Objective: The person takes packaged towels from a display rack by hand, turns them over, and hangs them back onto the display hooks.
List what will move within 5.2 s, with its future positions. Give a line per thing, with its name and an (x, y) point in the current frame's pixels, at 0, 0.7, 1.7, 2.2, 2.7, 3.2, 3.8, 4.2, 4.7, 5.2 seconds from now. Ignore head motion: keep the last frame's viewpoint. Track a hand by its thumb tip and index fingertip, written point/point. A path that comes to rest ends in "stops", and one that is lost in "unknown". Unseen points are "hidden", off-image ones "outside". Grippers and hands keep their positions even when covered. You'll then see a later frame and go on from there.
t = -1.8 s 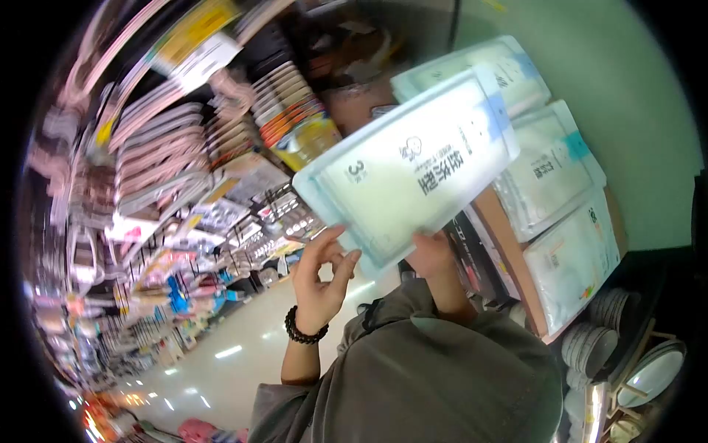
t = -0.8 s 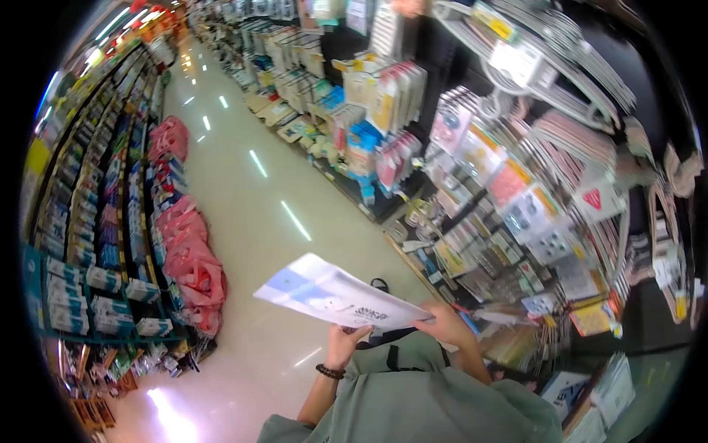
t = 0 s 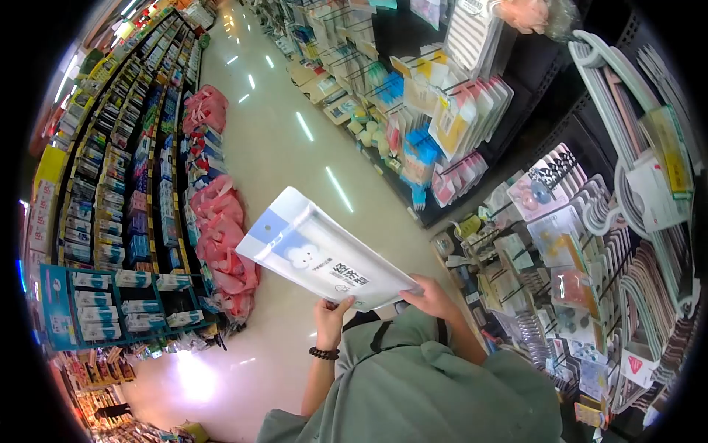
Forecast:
white towel pack with blue label: (326, 257) (302, 188) (298, 100) (330, 74) (332, 60) (331, 58) (336, 57) (353, 49) (366, 38) (366, 38)
left hand: (352, 298)/(347, 291) (295, 210)/(296, 205) (272, 92)/(277, 92) (312, 52)/(318, 55) (314, 37)/(323, 39) (317, 35)/(324, 37) (321, 35)/(328, 39) (344, 26)/(347, 27) (338, 84)/(345, 78) (331, 166)/(337, 171)
right hand: (401, 295)/(400, 283) (329, 206)/(331, 207) (316, 116)/(321, 118) (325, 94)/(330, 96) (321, 77)/(328, 78) (315, 73)/(322, 74) (315, 71)/(322, 74) (334, 63)/(345, 62) (305, 153)/(311, 157) (298, 192)/(306, 200)

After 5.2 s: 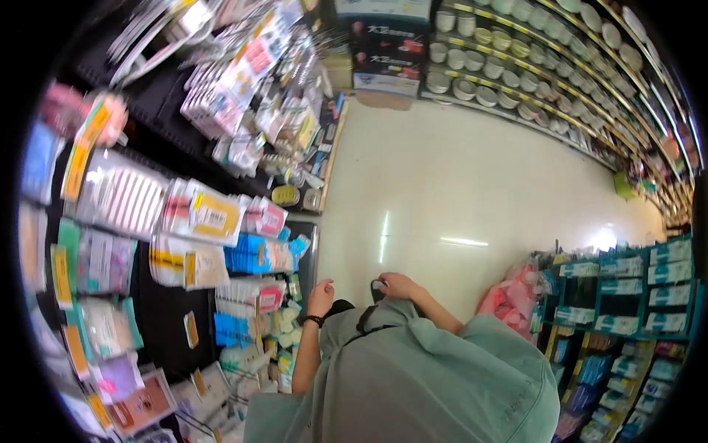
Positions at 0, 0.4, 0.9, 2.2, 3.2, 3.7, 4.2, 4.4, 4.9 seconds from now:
white towel pack with blue label: hidden outside outside outside outside outside (335, 3) (352, 27) (410, 77)
left hand: (331, 287)/(331, 280) (361, 246)/(362, 240) (388, 130)/(389, 124) (394, 3)/(395, 3) outside outside outside (377, 7)/(368, 8) (431, 36)/(426, 44)
right hand: (379, 286)/(379, 277) (418, 247)/(418, 246) (429, 156)/(430, 156) (395, 5)/(390, 7) outside outside (368, 2)/(364, 4) (370, 12)/(364, 13) (391, 48)/(386, 51)

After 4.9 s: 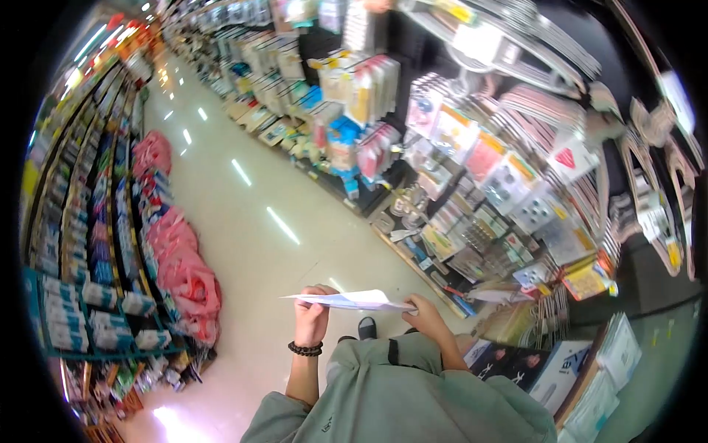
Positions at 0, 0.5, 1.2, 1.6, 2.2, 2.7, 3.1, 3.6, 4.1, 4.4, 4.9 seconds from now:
white towel pack with blue label: (348, 300) (265, 290) (259, 179) (272, 163) (246, 118) (255, 97) (260, 80) (259, 72) (262, 69) stops
left hand: (320, 306)/(323, 299) (224, 307)/(225, 292) (226, 183)/(230, 178) (241, 154)/(243, 152) (230, 112)/(223, 119) (245, 85)/(241, 87) (252, 69)/(252, 71) (251, 61)/(255, 59) (254, 55)/(259, 54) stops
right hand: (405, 313)/(406, 304) (326, 280)/(324, 272) (311, 175)/(309, 172) (317, 171)/(317, 168) (276, 127)/(278, 126) (265, 119)/(271, 121) (264, 100)/(272, 102) (263, 92)/(266, 93) stops

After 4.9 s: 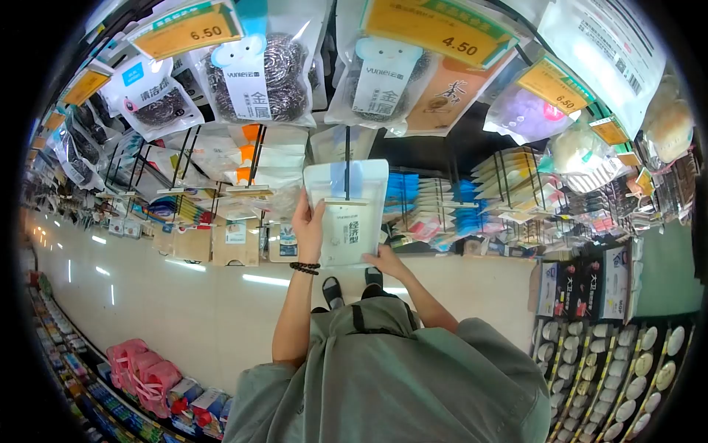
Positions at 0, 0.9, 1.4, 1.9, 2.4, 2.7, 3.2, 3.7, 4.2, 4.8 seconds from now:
white towel pack with blue label: (346, 213) (344, 163) (345, 158) (344, 161) (343, 163) (342, 164) (353, 161) (353, 161) hidden hidden
left hand: (324, 203)/(305, 188) (330, 176)/(319, 164) (327, 157)/(314, 146) (323, 150)/(309, 141) (327, 177)/(305, 164) (327, 184)/(305, 170) (354, 283)/(352, 273) (460, 310)/(460, 305) (521, 325)/(520, 324) (569, 298)/(568, 297)
right hand: (364, 254)/(363, 250) (356, 165)/(370, 141) (362, 172)/(371, 149) (358, 177)/(367, 157) (360, 174)/(365, 167) (358, 180)/(365, 173) (418, 296)/(418, 292) (471, 364)/(467, 362) (479, 361)/(474, 361) (559, 331)/(553, 331)

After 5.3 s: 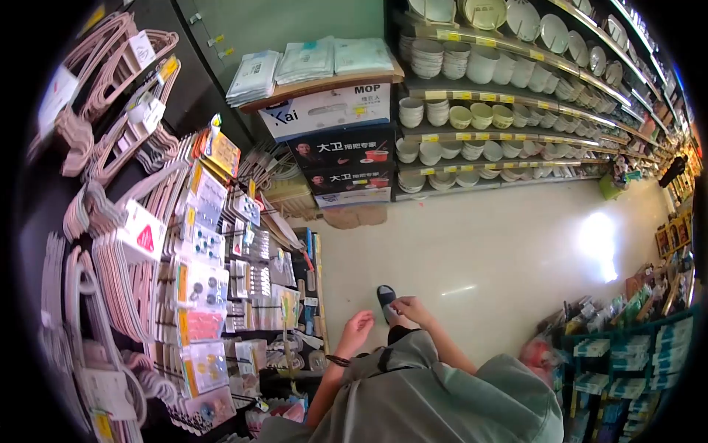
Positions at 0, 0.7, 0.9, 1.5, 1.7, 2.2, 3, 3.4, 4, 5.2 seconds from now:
white towel pack with blue label: (253, 75) (253, 75) (253, 75) (254, 75) (257, 80) (255, 98) (315, 270) (395, 338) (408, 437) outside
left hand: (371, 321)/(372, 313) (353, 200)/(353, 193) (326, 175)/(326, 170) (252, 74)/(238, 71) (254, 81)/(236, 80) (270, 90)/(250, 82) (336, 278)/(328, 296) (401, 356)/(392, 369) outside outside
right hand: (395, 302)/(393, 303) (364, 185)/(356, 187) (350, 161)/(343, 162) (287, 88)/(279, 89) (278, 80)/(271, 84) (283, 105)/(276, 107) (316, 249)/(310, 254) (343, 317)/(336, 331) (355, 416)/(351, 421) outside

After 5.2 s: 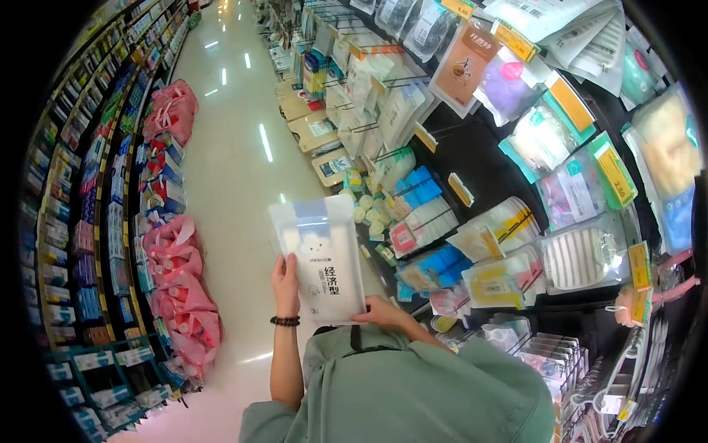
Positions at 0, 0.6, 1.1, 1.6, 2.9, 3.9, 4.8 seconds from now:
white towel pack with blue label: (321, 261) (336, 176) (358, 141) (367, 127) (399, 117) (406, 118) hidden
left hand: (292, 255)/(294, 267) (324, 153)/(325, 156) (354, 118)/(355, 120) (358, 103)/(362, 106) (399, 92)/(400, 96) (365, 155)/(370, 150) (370, 392)/(372, 394)
right hand: (353, 317)/(352, 310) (332, 232)/(331, 230) (344, 184)/(353, 191) (352, 167)/(359, 176) (380, 144)/(389, 148) (321, 263)/(321, 268) (342, 400)/(346, 399)

